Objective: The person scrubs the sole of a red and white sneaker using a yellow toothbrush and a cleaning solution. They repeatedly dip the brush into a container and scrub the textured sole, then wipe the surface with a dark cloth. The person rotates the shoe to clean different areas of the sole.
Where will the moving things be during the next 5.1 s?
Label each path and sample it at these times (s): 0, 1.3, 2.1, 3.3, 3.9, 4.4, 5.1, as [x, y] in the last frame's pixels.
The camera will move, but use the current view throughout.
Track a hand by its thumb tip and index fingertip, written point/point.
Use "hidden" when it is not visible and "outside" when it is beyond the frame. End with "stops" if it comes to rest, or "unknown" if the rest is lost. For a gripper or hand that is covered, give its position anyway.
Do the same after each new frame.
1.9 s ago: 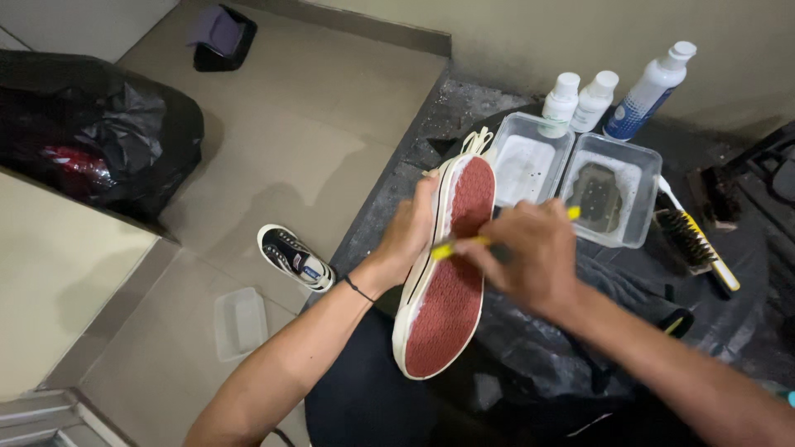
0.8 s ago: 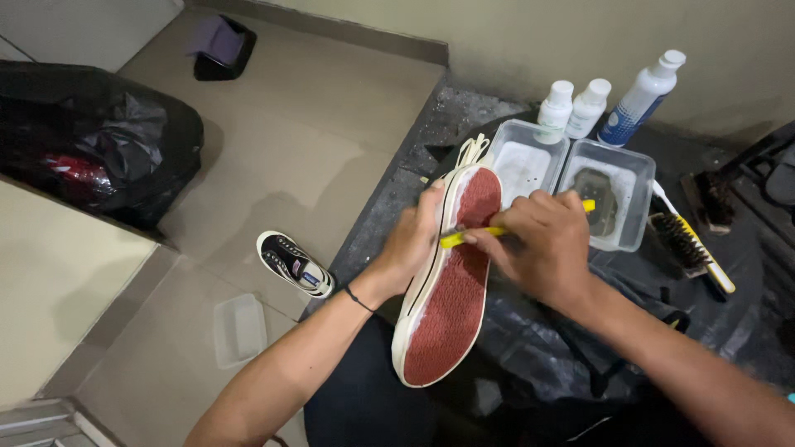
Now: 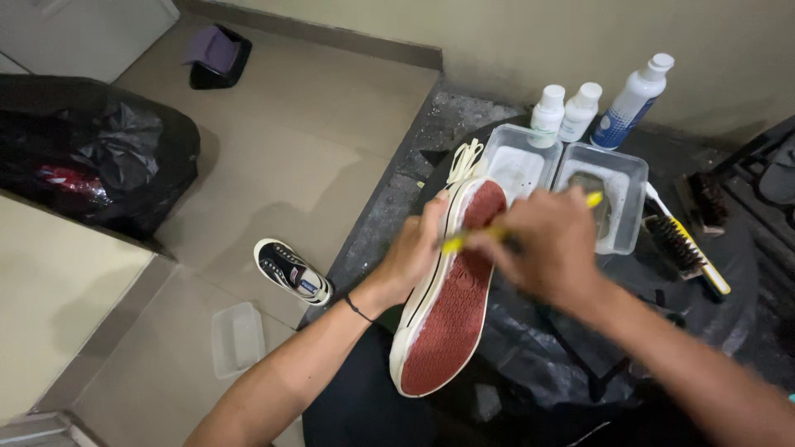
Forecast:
yellow toothbrush: [518, 225] [560, 191] [513, 243] [474, 282] [478, 274] [471, 297] [558, 191]
left hand: [441, 212]/[455, 254] [450, 217]/[460, 267] [442, 214]/[452, 258] [441, 199]/[457, 251] [439, 197]/[456, 249] [442, 195]/[457, 249] [446, 190]/[466, 244]
right hand: [475, 252]/[506, 252] [513, 189]/[535, 204] [468, 270]/[489, 258] [438, 309]/[460, 296] [439, 301]/[462, 295] [426, 331]/[454, 317] [507, 200]/[527, 203]

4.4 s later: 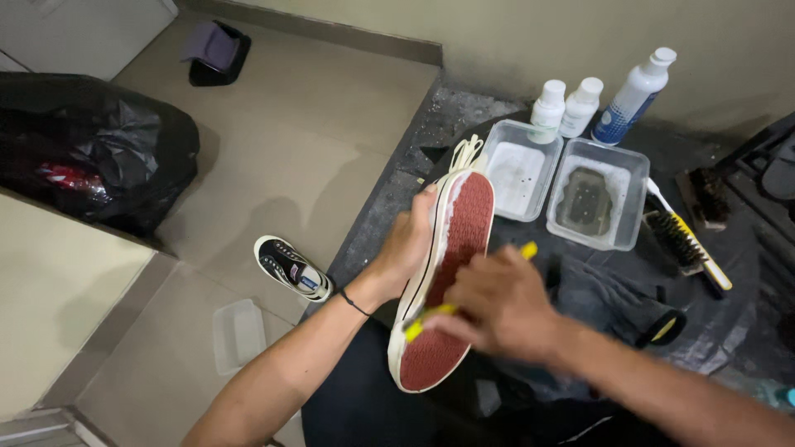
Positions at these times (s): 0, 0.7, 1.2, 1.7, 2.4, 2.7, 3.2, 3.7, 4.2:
sneaker with red sole: [442, 281] [453, 287] [454, 271] [462, 271] [463, 272] [465, 271] [474, 278] [462, 277] [460, 281]
yellow toothbrush: [470, 294] [547, 188] [626, 162] [555, 182] stops
dark cloth: [602, 305] [602, 305] [602, 305] [602, 305] [602, 305] [613, 318] [588, 270] [530, 226] [515, 237]
left hand: [442, 191]/[457, 245] [445, 186]/[466, 241] [435, 186]/[456, 211] [441, 177]/[462, 207] [446, 173]/[462, 198] [451, 180]/[461, 186] [469, 183]/[484, 238] [454, 211]/[471, 254] [455, 211]/[476, 253]
right hand: [425, 328]/[454, 314] [507, 196]/[528, 199] [610, 175]/[609, 161] [539, 188]/[539, 196] [602, 251]/[603, 253] [585, 288]/[583, 270] [563, 233]/[581, 220] [513, 194]/[517, 179] [502, 201]/[491, 183]

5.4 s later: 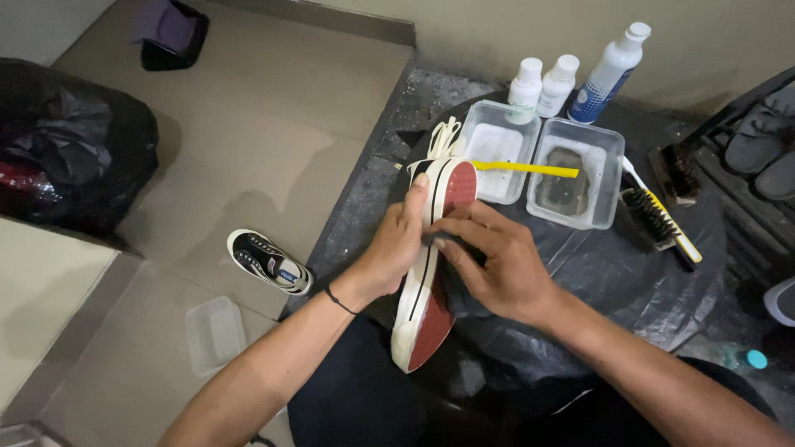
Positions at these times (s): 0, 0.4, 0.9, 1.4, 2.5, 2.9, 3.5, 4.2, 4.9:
sneaker with red sole: [429, 267] [422, 266] [419, 260] [421, 258] [433, 251] [454, 261] [459, 265] [455, 265] [444, 263]
dark cloth: [465, 267] [453, 282] [438, 305] [429, 325] [520, 296] [552, 229] [549, 245] [537, 237] [509, 270]
left hand: [430, 173]/[456, 229] [420, 176]/[455, 223] [412, 176]/[447, 222] [406, 179]/[440, 222] [400, 171]/[450, 195] [438, 193]/[474, 194] [453, 201]/[488, 205] [457, 177]/[486, 218] [431, 164]/[450, 196]
right hand: [440, 245]/[427, 232] [430, 266]/[419, 254] [416, 296]/[407, 287] [407, 325]/[396, 317] [491, 265]/[479, 273] [505, 221]/[504, 204] [494, 207]/[504, 198] [472, 218]/[470, 209] [449, 238]/[450, 227]

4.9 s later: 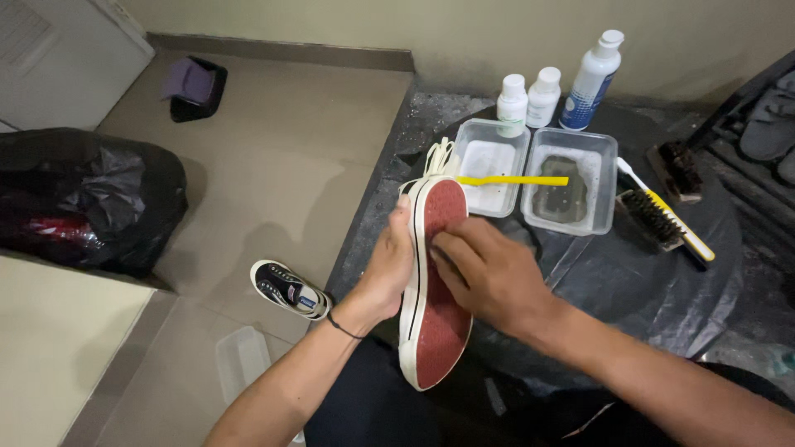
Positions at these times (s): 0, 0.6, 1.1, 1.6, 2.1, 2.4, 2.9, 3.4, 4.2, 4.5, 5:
sneaker with red sole: [432, 283] [433, 286] [424, 277] [423, 279] [433, 289] [427, 286] [422, 273] [387, 243] [381, 219] [406, 205] [472, 202]
dark cloth: [487, 286] [475, 284] [460, 315] [458, 310] [470, 272] [463, 300] [472, 326] [549, 311] [583, 313] stops
left hand: [406, 191]/[436, 218] [413, 206]/[443, 209] [392, 200]/[413, 206] [401, 202]/[426, 204] [418, 202]/[456, 214] [399, 204]/[447, 228] [384, 202]/[430, 215] [301, 191]/[352, 192] [283, 208]/[326, 173] [306, 203]/[339, 168] [478, 266]/[464, 222]
right hand: [434, 259]/[434, 248] [439, 237]/[449, 227] [433, 274]/[434, 265] [431, 269]/[431, 262] [450, 221]/[451, 213] [426, 263]/[419, 249] [425, 340]/[419, 337] [533, 305]/[530, 305] [420, 325]/[452, 204] [451, 295]/[488, 173] [538, 268]/[537, 135]

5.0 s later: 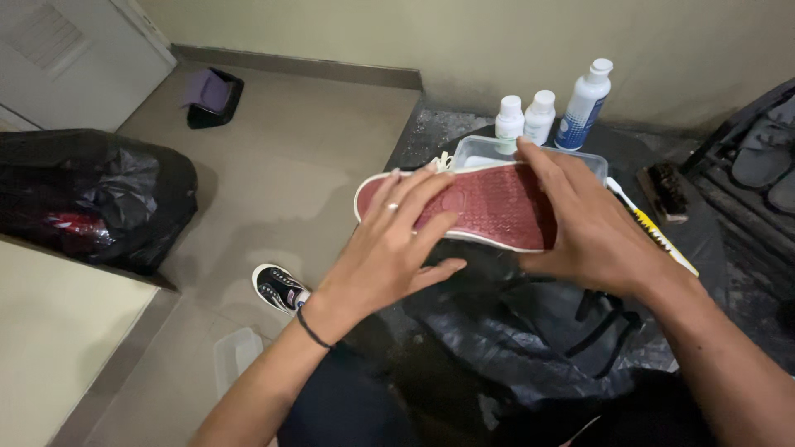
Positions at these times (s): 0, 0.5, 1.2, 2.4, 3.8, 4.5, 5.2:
sneaker with red sole: [462, 207] [462, 229] [453, 198] [462, 225] [426, 291] stops
yellow toothbrush: [476, 190] [476, 190] hidden hidden [512, 182] [510, 192] [538, 184]
left hand: [465, 266]/[453, 225] [463, 268]/[448, 238] [446, 250]/[413, 222] [477, 275]/[456, 207] [452, 308]/[440, 229] [455, 307]/[438, 224] [456, 307]/[440, 223]
right hand: [523, 272]/[523, 148] [521, 285]/[486, 183] [501, 245]/[543, 121] [507, 252]/[501, 147] [519, 197]/[517, 191] [519, 204]/[513, 199] [548, 196]/[540, 186]

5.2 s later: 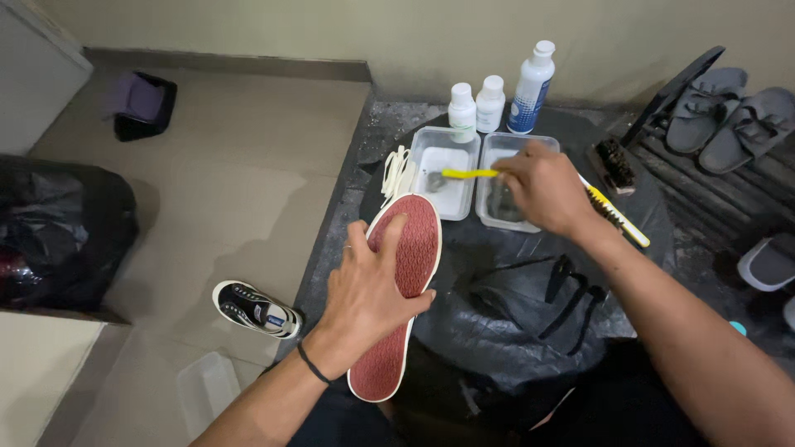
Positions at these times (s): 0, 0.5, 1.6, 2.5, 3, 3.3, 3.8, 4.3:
sneaker with red sole: [395, 293] [395, 295] [387, 268] [403, 272] [405, 272] [410, 272] [399, 263] [398, 262]
yellow toothbrush: [494, 174] [544, 168] [547, 180] [541, 193] [547, 175] [541, 183] [543, 186] [562, 162]
left hand: [426, 308]/[401, 223] [426, 308]/[401, 224] [424, 292]/[371, 202] [429, 301]/[401, 208] [433, 296]/[403, 204] [432, 304]/[398, 208] [424, 293]/[388, 203] [416, 291]/[388, 204]
right hand: [505, 184]/[496, 173] [553, 183]/[542, 174] [555, 188]/[561, 189] [533, 202]/[549, 198] [544, 182]/[550, 184] [535, 191]/[540, 191] [531, 195]/[535, 190] [545, 177]/[541, 173]

